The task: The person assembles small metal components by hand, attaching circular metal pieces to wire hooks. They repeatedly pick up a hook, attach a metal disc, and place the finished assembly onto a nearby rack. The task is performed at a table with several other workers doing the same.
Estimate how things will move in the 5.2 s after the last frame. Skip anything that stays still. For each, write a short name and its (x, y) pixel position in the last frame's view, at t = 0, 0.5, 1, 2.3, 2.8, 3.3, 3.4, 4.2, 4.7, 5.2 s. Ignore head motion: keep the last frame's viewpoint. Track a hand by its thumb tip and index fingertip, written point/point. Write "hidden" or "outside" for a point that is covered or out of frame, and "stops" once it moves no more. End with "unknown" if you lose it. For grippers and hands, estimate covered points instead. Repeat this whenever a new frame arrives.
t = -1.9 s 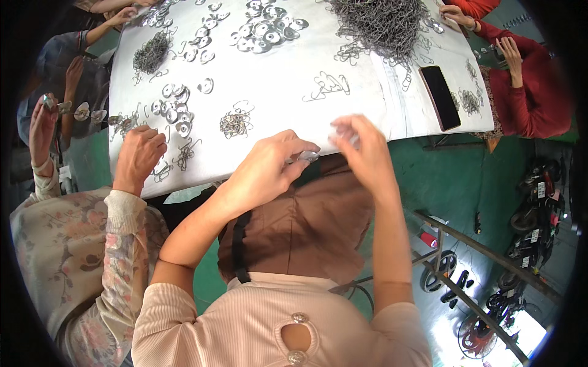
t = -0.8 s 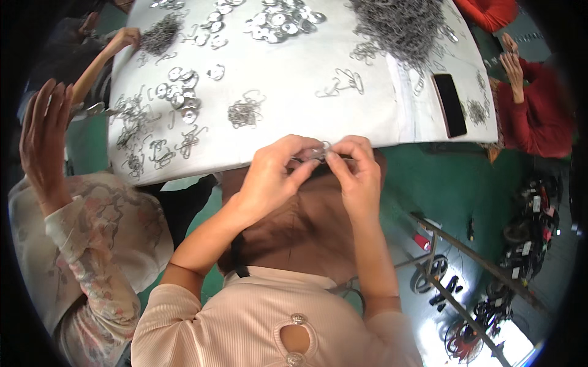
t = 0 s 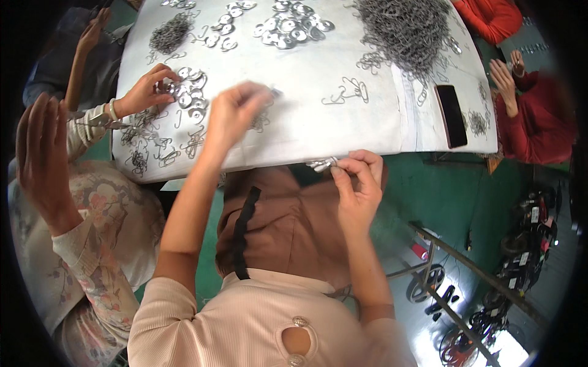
chain of metal discs and hooks: (322, 164) (317, 160) (325, 169) (338, 165) (334, 164) (326, 159) (325, 159) (324, 158) (332, 160) (331, 163)
silver metal disc: (274, 93) (331, 151) (330, 168) hidden hidden hidden hidden hidden hidden hidden
wire hook: hidden hidden (350, 82) (360, 163) (347, 163) hidden hidden hidden hidden hidden
silver metal disc: hidden hidden hidden hidden (293, 86) (339, 146) (337, 148) (330, 155) (335, 158) hidden
wire hook: hidden hidden hidden hidden hidden (366, 95) (366, 95) (358, 108) (345, 146) (344, 165)
left hand: (265, 97)/(265, 96) (319, 159)/(320, 152) (318, 175)/(320, 167) (241, 48)/(236, 39) (288, 90)/(282, 84) (326, 153)/(326, 149) (324, 155)/(324, 150) (318, 163)/(319, 157) (324, 164)/(327, 158) (271, 30)/(255, 29)
right hand: (332, 169)/(336, 164) (328, 168)/(334, 164) (352, 83)/(356, 84) (350, 172)/(359, 167) (338, 170)/(345, 167) (331, 163)/(338, 161) (331, 164)/(339, 159) (363, 110)/(360, 111) (344, 152)/(349, 149) (347, 171)/(349, 165)

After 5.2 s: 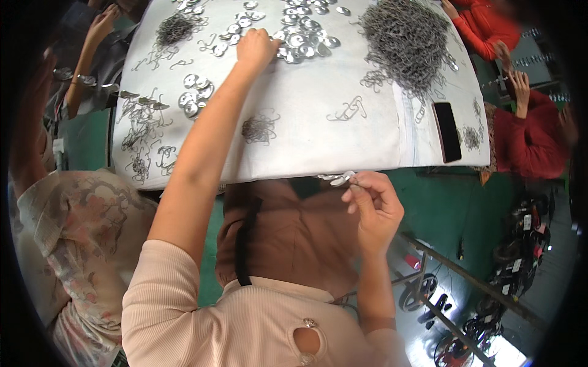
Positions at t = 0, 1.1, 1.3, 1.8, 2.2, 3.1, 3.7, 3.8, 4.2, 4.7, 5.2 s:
chain of metal discs and hooks: (338, 178) (331, 180) (332, 179) (324, 172) (338, 182) (331, 179) (342, 182) (341, 183) (331, 180) (318, 175) (334, 181)
silver metal disc: hidden (344, 167) (343, 167) (341, 167) (343, 180) (343, 176) hidden hidden hidden hidden hidden
wire hook: hidden hidden hidden hidden hidden (354, 166) (357, 185) (354, 184) (343, 177) hidden hidden
silver metal disc: hidden hidden hidden hidden hidden hidden hidden hidden (313, 110) (346, 168) (342, 178)
left hand: (279, 43)/(262, 40) (332, 169)/(332, 160) (333, 171)/(330, 162) (330, 174)/(328, 164) (333, 186)/(333, 177) (332, 183)/(334, 172) (312, 55)/(309, 52) (311, 59)/(307, 57) (307, 114)/(305, 110) (331, 177)/(335, 167) (327, 187)/(330, 179)
right hand: (353, 186)/(355, 180) (343, 182)/(344, 179) (342, 181)/(345, 178) (357, 165)/(359, 163) (363, 103)/(366, 102) (352, 174)/(356, 173) (353, 189)/(357, 186) (350, 189)/(354, 186) (343, 185)/(346, 182) (338, 180)/(344, 177) (350, 108)/(349, 106)

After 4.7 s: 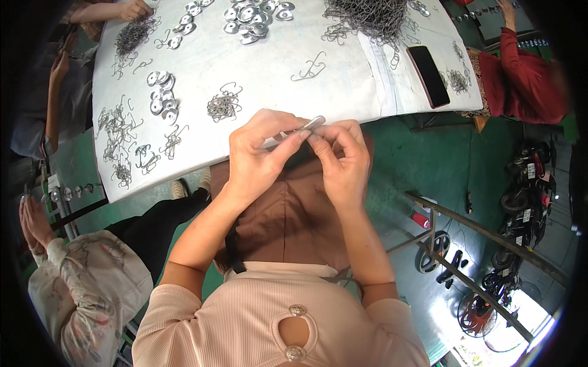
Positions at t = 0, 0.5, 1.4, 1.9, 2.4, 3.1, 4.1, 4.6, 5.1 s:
chain of metal discs and hooks: (287, 137) (305, 139) (307, 135) (308, 135) (310, 142) (314, 146) (295, 144) (297, 140) (293, 145)
silver metal disc: (315, 123) (313, 135) (312, 131) hidden hidden hidden hidden hidden hidden
wire hook: (312, 68) (311, 70) (320, 128) (324, 126) (333, 135) (329, 142) hidden hidden hidden
silver metal disc: hidden hidden hidden hidden hidden hidden (304, 127) (308, 133) (300, 141)
left hand: (300, 135)/(302, 124) (299, 148)/(301, 138) (299, 145)/(297, 136) (280, 91)/(283, 80) (248, 27)/(247, 27) (259, 23)/(257, 17) (296, 138)/(294, 112) (298, 146)/(295, 123) (289, 152)/(287, 136)
right hand: (310, 138)/(316, 133) (316, 67)/(315, 65) (328, 133)/(327, 130) (325, 136)/(330, 131) (330, 144)/(334, 141) (326, 150)/(329, 147) (304, 151)/(309, 147) (309, 148)/(314, 143) (315, 60)/(323, 57)

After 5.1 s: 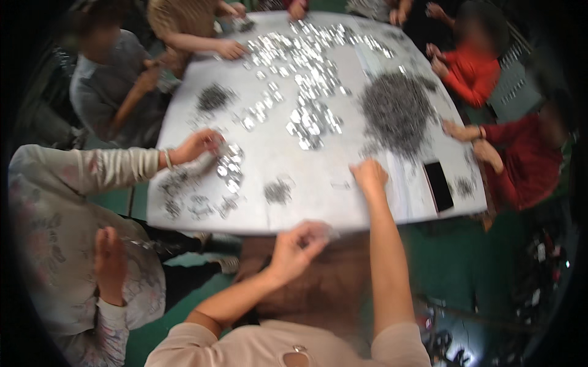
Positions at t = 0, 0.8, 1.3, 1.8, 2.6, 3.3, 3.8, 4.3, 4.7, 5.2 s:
chain of metal discs and hooks: (326, 236) (321, 225) (331, 231) (326, 243) (320, 226) (328, 222) (334, 231) (337, 225) (330, 227) (360, 230)
wire hook: (357, 178) (356, 186) (350, 221) (346, 238) hidden hidden hidden hidden hidden hidden
silver metal disc: hidden hidden hidden hidden (328, 227) (336, 232) (340, 239) (339, 233) (340, 235) (362, 240)
wire hook: (353, 184) (353, 184) (353, 184) (353, 184) (353, 184) (353, 184) (356, 186) (363, 182) (377, 205) (372, 240)
left hand: (322, 240)/(323, 228) (324, 233)/(323, 220) (329, 237)/(329, 225) (323, 146)/(315, 139) (325, 234)/(326, 227) (329, 242)/(328, 231) (333, 246)/(336, 237) (330, 241)/(332, 233) (333, 241)/(334, 235) (353, 248)/(354, 241)
right hand: (352, 170)/(358, 168) (358, 186)/(353, 188) (348, 225)/(349, 224) (344, 243)/(349, 241) (331, 240)/(335, 236) (358, 213)/(361, 207) (359, 190)/(361, 185) (365, 183)/(364, 182) (379, 207)/(375, 201) (372, 247)/(372, 243)

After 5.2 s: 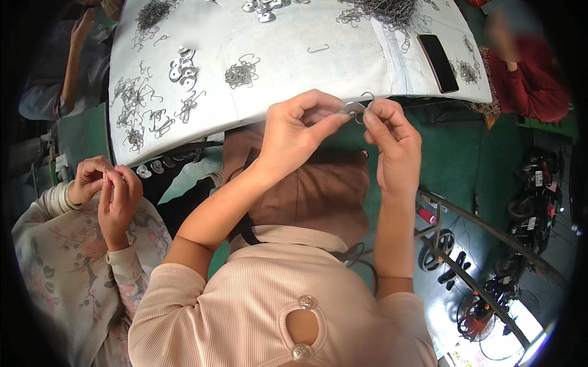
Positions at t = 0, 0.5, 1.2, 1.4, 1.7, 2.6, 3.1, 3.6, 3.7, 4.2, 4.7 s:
chain of metal discs and hooks: (352, 110) (389, 126) (486, 291) (458, 355) outside outside outside outside outside outside outside
wire hook: (366, 103) (466, 120) hidden hidden hidden hidden hidden hidden hidden hidden hidden
left hand: (342, 118)/(342, 109) (359, 63)/(365, 55) (368, 95)/(394, 78) (367, 93)/(393, 81) (367, 86)/(394, 77) (361, 79)/(391, 70) (360, 77)/(391, 71) (366, 76)/(395, 71) stops
right hand: (367, 116)/(367, 111) (461, 130)/(461, 123) unknown

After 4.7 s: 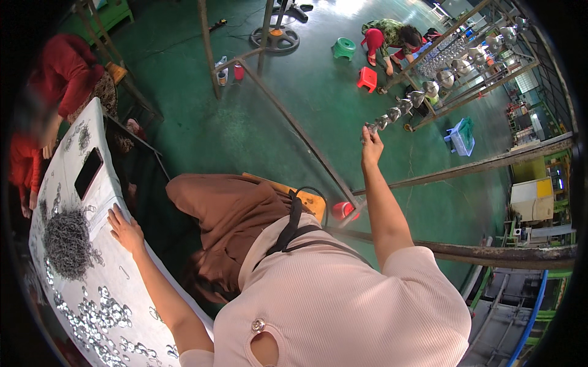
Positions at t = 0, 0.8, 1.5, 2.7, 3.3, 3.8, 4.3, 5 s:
chain of metal discs and hooks: (444, 80) (443, 81) (422, 81) (453, 79) hidden hidden hidden hidden
silver disc with wire hook: hidden hidden (359, 133) hidden (206, 181) (137, 257) (138, 256) (130, 275)
right hand: (364, 127)/(365, 125) (358, 134)/(359, 133) (356, 130)/(355, 132) (317, 195)/(316, 196) (204, 182)/(206, 185) (141, 260)/(144, 261) (142, 259)/(143, 261) (128, 275)/(136, 273)

